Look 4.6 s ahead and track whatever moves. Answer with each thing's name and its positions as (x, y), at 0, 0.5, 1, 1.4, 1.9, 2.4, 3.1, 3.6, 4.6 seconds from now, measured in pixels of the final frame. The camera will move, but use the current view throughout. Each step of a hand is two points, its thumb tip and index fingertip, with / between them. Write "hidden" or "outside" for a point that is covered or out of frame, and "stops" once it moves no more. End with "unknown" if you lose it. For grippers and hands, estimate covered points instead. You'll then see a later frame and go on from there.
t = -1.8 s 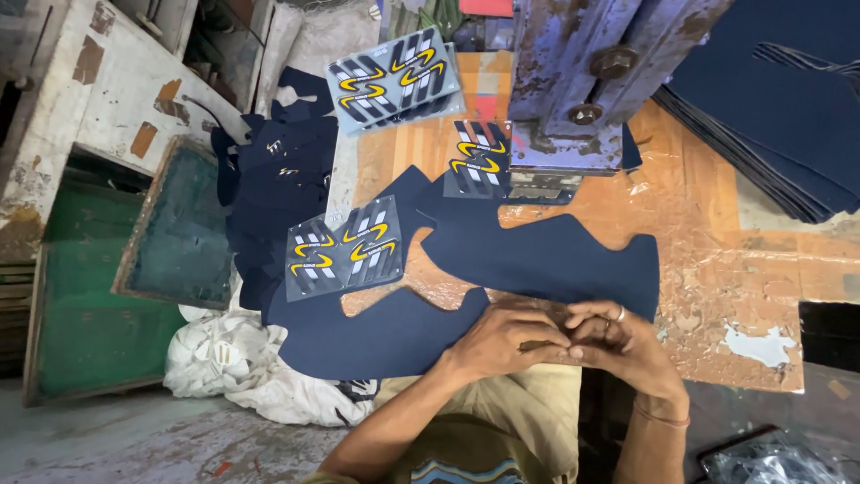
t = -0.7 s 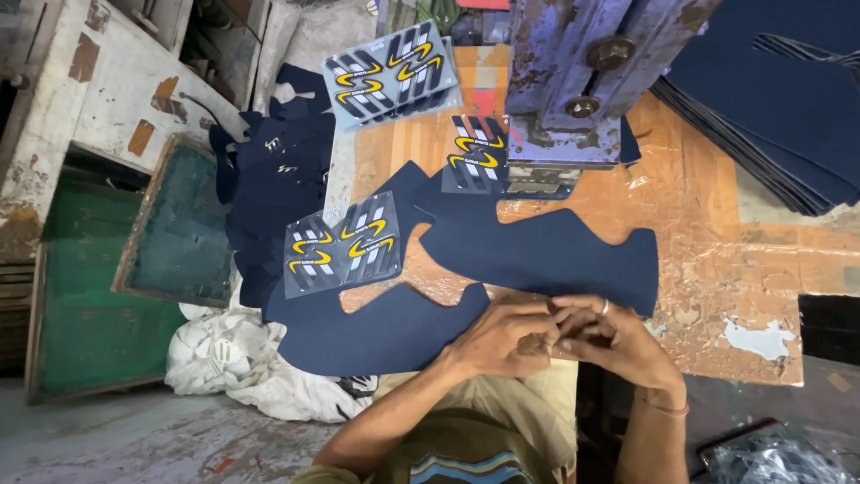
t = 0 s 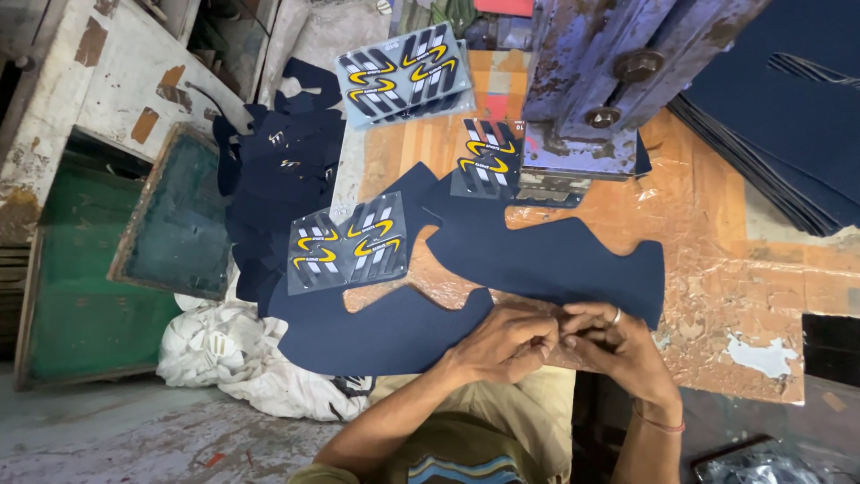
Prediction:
left hand: (541, 352)/(539, 347) (560, 337)/(559, 329) (565, 345)/(571, 324) (565, 338)/(569, 327) (563, 332)/(562, 322) (517, 295)/(511, 262) (325, 153)/(304, 107) (549, 324)/(550, 302) (546, 324)/(545, 301)
right hand: (572, 344)/(568, 310) (577, 342)/(577, 308) (581, 340)/(579, 308) (578, 341)/(579, 305) (582, 335)/(579, 306) (580, 333)/(577, 301) (577, 337)/(576, 307) (576, 342)/(572, 312) (581, 329)/(579, 299)

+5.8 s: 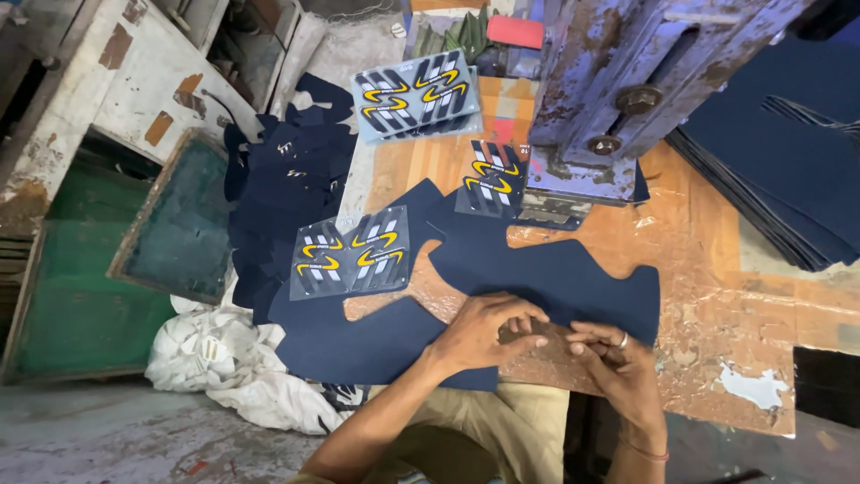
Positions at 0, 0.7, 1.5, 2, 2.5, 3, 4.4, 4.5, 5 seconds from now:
left hand: (543, 344)/(542, 319) (546, 346)/(544, 321) (545, 352)/(548, 318) (539, 346)/(547, 327) (531, 350)/(542, 335) (531, 359)/(541, 339) (523, 351)/(549, 325) (525, 352)/(550, 325) (530, 353)/(551, 328)
right hand: (578, 348)/(578, 326) (610, 337)/(575, 342) (599, 344)/(565, 338) (530, 368)/(530, 334) (502, 391)/(512, 326) (505, 398)/(505, 337) (497, 377)/(502, 336) (497, 373)/(503, 336) (495, 371)/(506, 337)

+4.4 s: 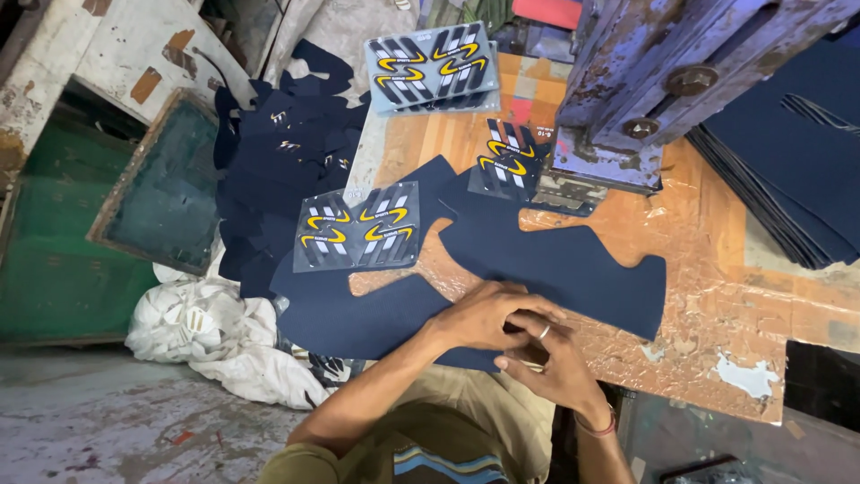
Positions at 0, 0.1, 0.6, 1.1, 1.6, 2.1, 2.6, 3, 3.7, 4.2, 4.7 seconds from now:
navy fabric shoe upper: (341, 315) (341, 315) (341, 315) (341, 315) (341, 315) (341, 315) (341, 315) (341, 315) (455, 367) (444, 367) (455, 331)
clear transfer sheet with yellow and white logos: (357, 230) (357, 230) (357, 230) (357, 230) (357, 230) (357, 230) (357, 230) (357, 230) (460, 327) (471, 292) (467, 418)
left hand: (528, 337)/(557, 312) (530, 338)/(557, 312) (536, 339)/(559, 315) (530, 336)/(558, 318) (537, 352)/(568, 310) (546, 358)/(563, 317) (549, 356)/(564, 316) (482, 281)/(484, 232) (461, 308)/(457, 273) (515, 269)/(511, 254) (483, 408)/(476, 392)
right hand: (500, 362)/(507, 321) (500, 358)/(507, 321) (499, 356)/(510, 323) (500, 363)/(513, 324) (522, 350)/(532, 319) (612, 329)/(630, 363) (615, 327)/(630, 362) (615, 327)/(625, 350) (630, 410)/(648, 414) (551, 270)/(553, 241) (545, 338)/(549, 294)

